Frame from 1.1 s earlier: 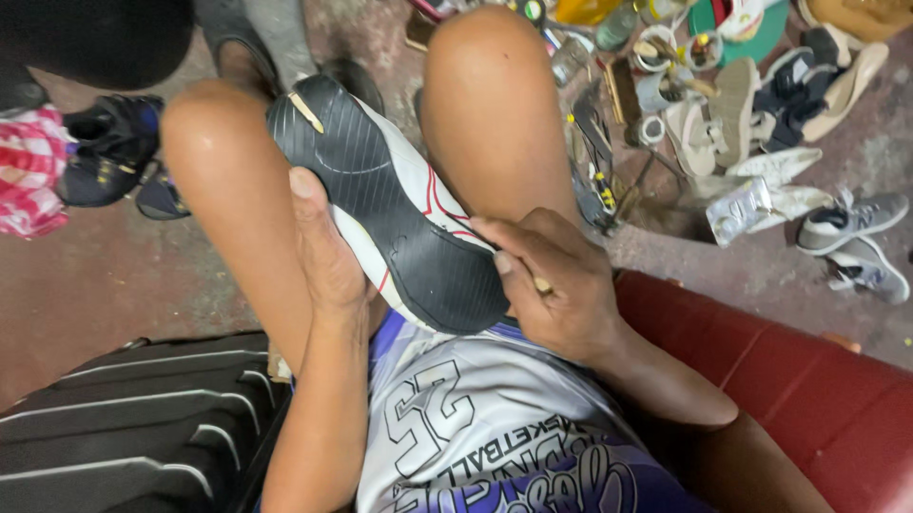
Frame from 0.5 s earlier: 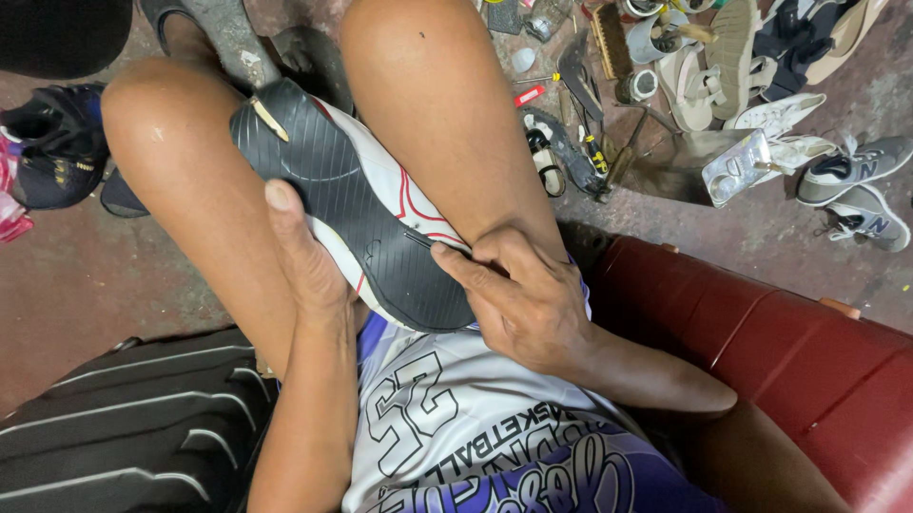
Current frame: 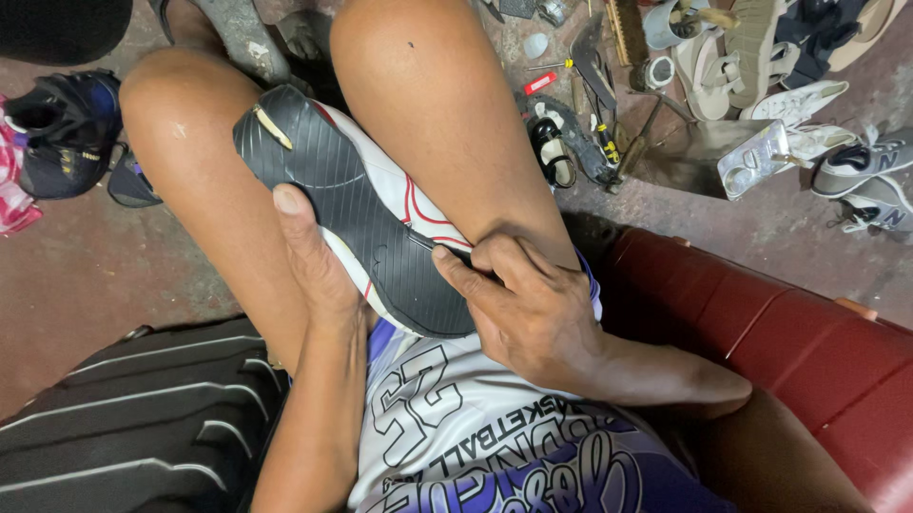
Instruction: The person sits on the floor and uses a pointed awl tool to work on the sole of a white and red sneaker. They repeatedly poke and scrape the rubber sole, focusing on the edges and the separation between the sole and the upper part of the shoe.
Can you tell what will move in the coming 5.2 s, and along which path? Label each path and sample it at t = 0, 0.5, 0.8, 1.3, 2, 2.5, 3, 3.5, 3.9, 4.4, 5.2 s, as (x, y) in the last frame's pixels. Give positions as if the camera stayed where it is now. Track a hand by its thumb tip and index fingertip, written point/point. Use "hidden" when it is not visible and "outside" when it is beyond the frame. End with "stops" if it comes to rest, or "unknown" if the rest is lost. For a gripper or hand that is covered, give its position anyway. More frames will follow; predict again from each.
white and red sneaker with black sole: (357, 214) (351, 211) (352, 209) (366, 218) (355, 212) (358, 213) (360, 212) (369, 225) (360, 225) (365, 224) (336, 208)
awl with wooden handle: (462, 255) (455, 246) (448, 240) (464, 255) (448, 244) (435, 232) (425, 229) (516, 246) (431, 248) (382, 165) (431, 288)
left hand: (278, 206)/(235, 149) (267, 201)/(284, 145) (272, 196)/(308, 141) (291, 208)/(337, 150) (285, 197)/(332, 146) (288, 199)/(335, 148) (287, 201)/(335, 151) (275, 224)/(330, 156) (277, 228)/(327, 163) (279, 227)/(326, 155) (232, 241)/(211, 167)
right hand: (472, 288)/(440, 251) (467, 279)/(430, 239) (465, 278)/(427, 236) (483, 297)/(445, 254) (464, 278)/(423, 238) (448, 269)/(408, 222) (439, 261)/(403, 219) (510, 249)/(477, 210) (403, 251)/(388, 214) (425, 187)/(375, 132) (459, 314)/(410, 290)

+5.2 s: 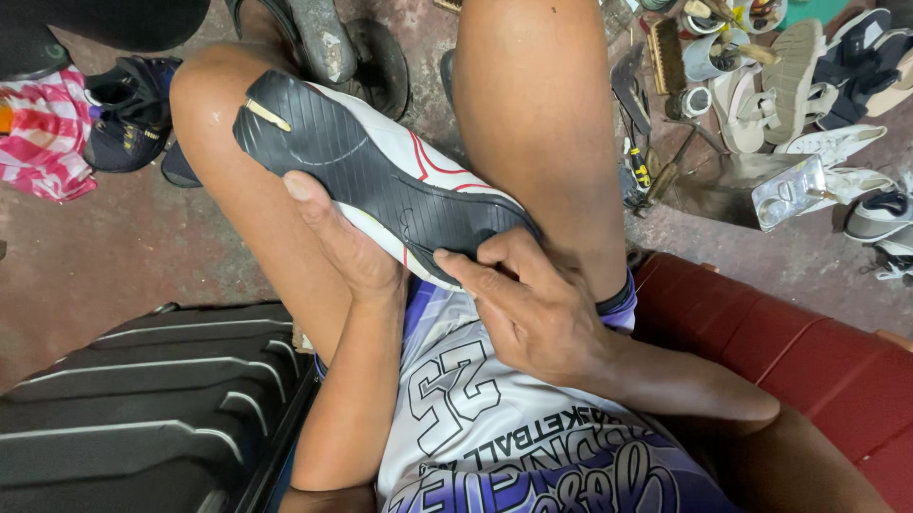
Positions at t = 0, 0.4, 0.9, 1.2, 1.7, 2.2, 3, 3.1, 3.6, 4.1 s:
white and red sneaker with black sole: (382, 182) (370, 183) (367, 181) (366, 180) (378, 182) (377, 178) (382, 174) (386, 175) (372, 184) (411, 212)
awl with wooden handle: (464, 259) (456, 264) (451, 264) (448, 261) (443, 253) (438, 248) (427, 236) (422, 233) (552, 220) (621, 186)
left hand: (290, 195)/(276, 133) (271, 211)/(265, 143) (256, 216)/(274, 139) (257, 218)/(267, 137) (276, 215)/(285, 142) (285, 209)/(301, 138) (287, 209)/(320, 141) (292, 209)/(322, 140) (263, 209)/(280, 126) (276, 285)/(281, 148)
right hand: (486, 290)/(445, 256) (477, 295)/(440, 256) (469, 296)/(435, 256) (473, 299)/(432, 252) (466, 293)/(423, 243) (465, 285)/(422, 238) (451, 274)/(410, 229) (449, 271)/(405, 225) (524, 209)/(501, 161) (581, 215)/(603, 200)

